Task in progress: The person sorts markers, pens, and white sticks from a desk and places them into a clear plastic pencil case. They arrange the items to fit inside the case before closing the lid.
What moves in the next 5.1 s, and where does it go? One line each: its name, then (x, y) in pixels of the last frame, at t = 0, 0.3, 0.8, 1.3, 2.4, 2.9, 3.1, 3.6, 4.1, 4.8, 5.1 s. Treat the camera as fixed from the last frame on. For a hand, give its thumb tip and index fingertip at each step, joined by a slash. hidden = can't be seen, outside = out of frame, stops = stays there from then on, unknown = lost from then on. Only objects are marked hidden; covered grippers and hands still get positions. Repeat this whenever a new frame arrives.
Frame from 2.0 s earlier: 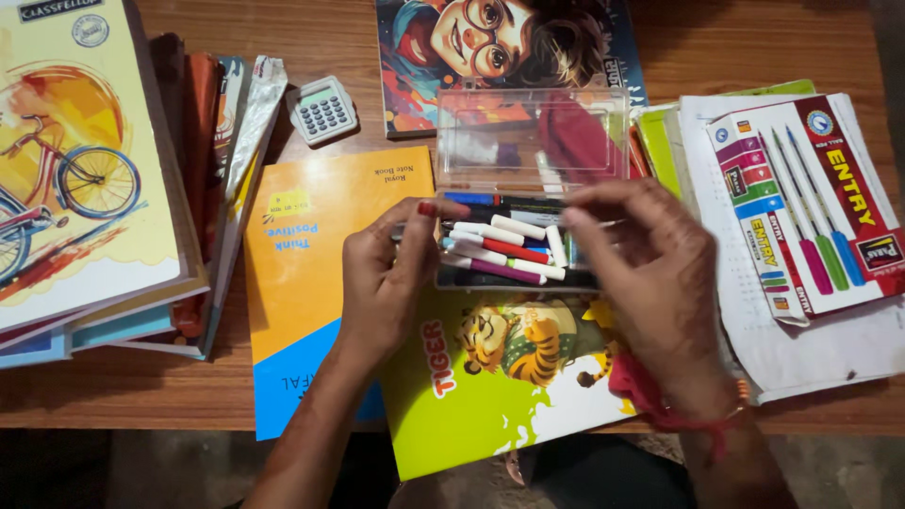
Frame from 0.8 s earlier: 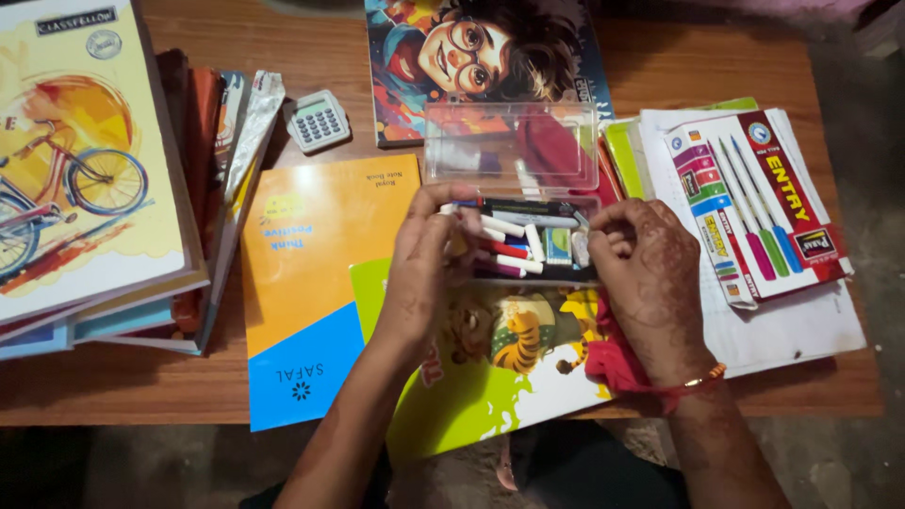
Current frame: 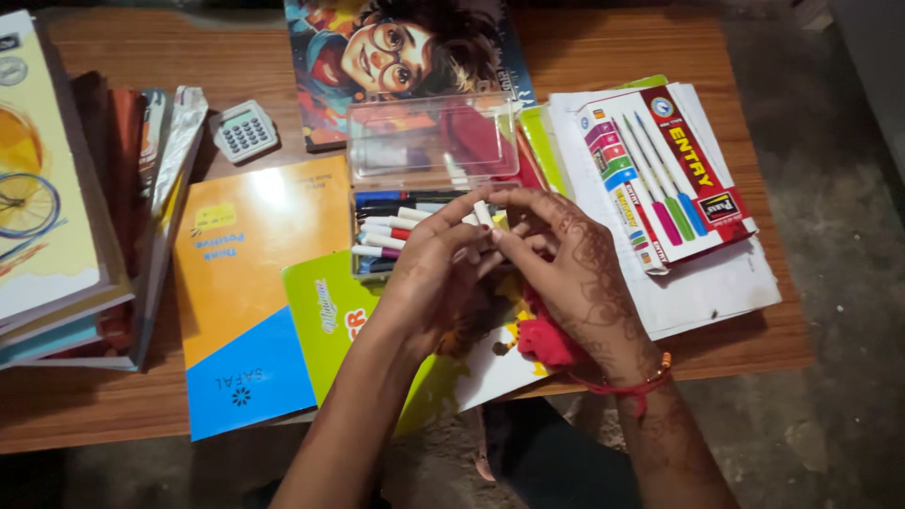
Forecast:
small yellow eraser: hidden (524, 215) (529, 206) (520, 196) hidden hidden hidden hidden hidden (507, 193) (507, 193)
short white stick: hidden hidden (440, 200) (458, 207) (501, 207) (514, 230) stops
short white stick: (484, 216) (498, 221) (450, 191) (470, 194) (466, 211) (390, 183) (416, 192) (493, 214) (496, 260) stops
left hand: (485, 233)/(498, 191) (488, 228)/(512, 191) (451, 210)/(448, 157) (467, 218)/(461, 166) (471, 222)/(458, 153) (396, 199)/(381, 131) (418, 210)/(405, 142) (449, 213)/(440, 145) (433, 209)/(433, 136) (431, 192)/(435, 149) (442, 206)/(446, 159)
right hand: (498, 239)/(494, 199) (507, 235)/(506, 207) (521, 218)/(535, 196) (527, 211)/(527, 198) (495, 214)/(510, 182) (506, 219)/(514, 203) (515, 202)/(516, 194) (489, 226)/(487, 190) (495, 243)/(491, 225) (513, 252)/(516, 234) (524, 254)/(517, 241)

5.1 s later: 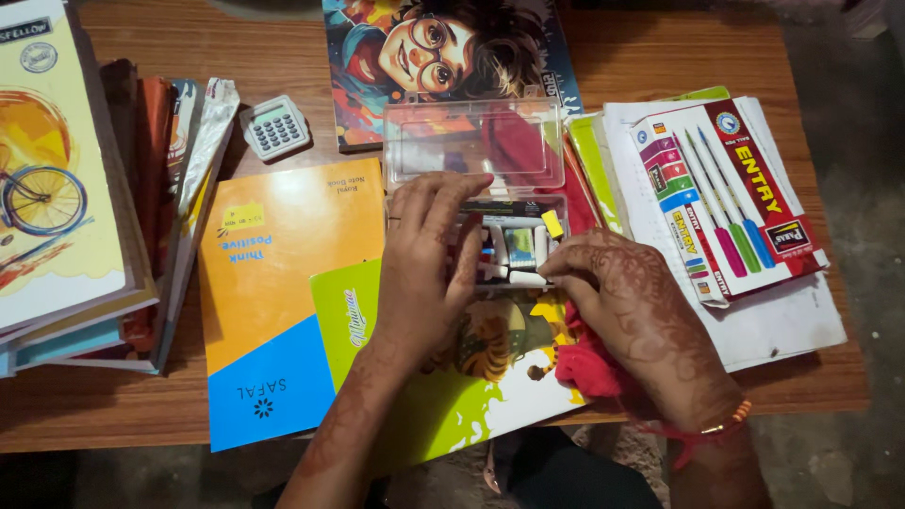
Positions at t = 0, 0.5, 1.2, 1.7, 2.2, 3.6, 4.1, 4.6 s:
clear plastic pencil case: (477, 205) (477, 205) (445, 211) (365, 233) (351, 257) (351, 274) (328, 267) (356, 266)
small white calculator: (276, 129) (276, 129) (276, 129) (276, 129) (276, 129) (276, 129) (279, 133) (354, 113)
short white stick: (553, 276) (436, 319) stops
left hand: (475, 226)/(483, 180) (374, 206)/(370, 171) (397, 213)/(368, 162) (310, 233)/(285, 190) (275, 249)/(261, 211) (262, 245)/(271, 229) (264, 220)/(230, 193) (295, 213)/(267, 190)
right hand: (557, 278)/(550, 264) (600, 218)/(605, 206) (523, 179)/(556, 138) (435, 201)/(475, 151) (482, 192)/(478, 157) (302, 147)/(309, 131) (265, 146)/(277, 103) (354, 123)/(365, 92)

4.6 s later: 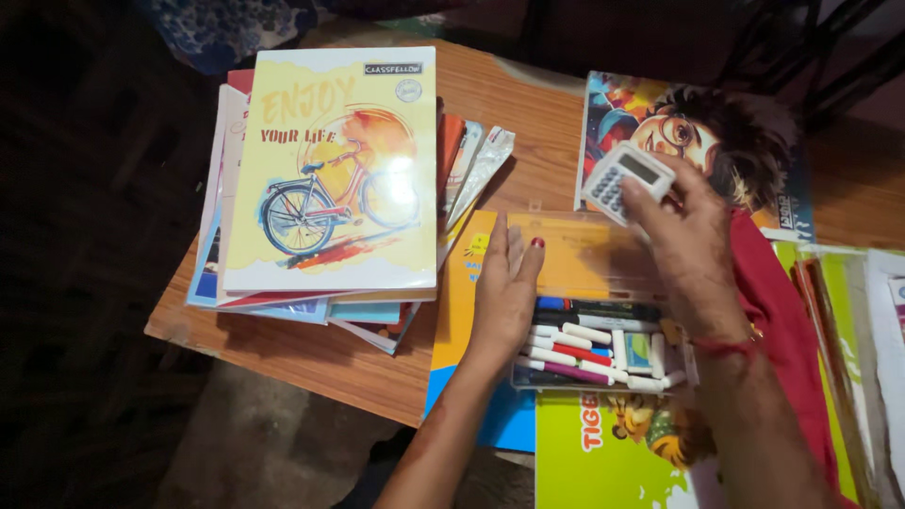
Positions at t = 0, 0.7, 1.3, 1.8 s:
clear plastic pencil case: (594, 308) (589, 309) (591, 306) (599, 338)
small white calculator: (626, 182) (634, 327) (628, 336) (624, 329)
left hand: (537, 246)/(501, 217) (542, 249)/(502, 209) (539, 246)/(502, 200) (573, 291)/(581, 262)
right hand: (630, 192)/(638, 167) (596, 361)/(614, 331) (633, 360)/(637, 321) (694, 330)/(675, 280)

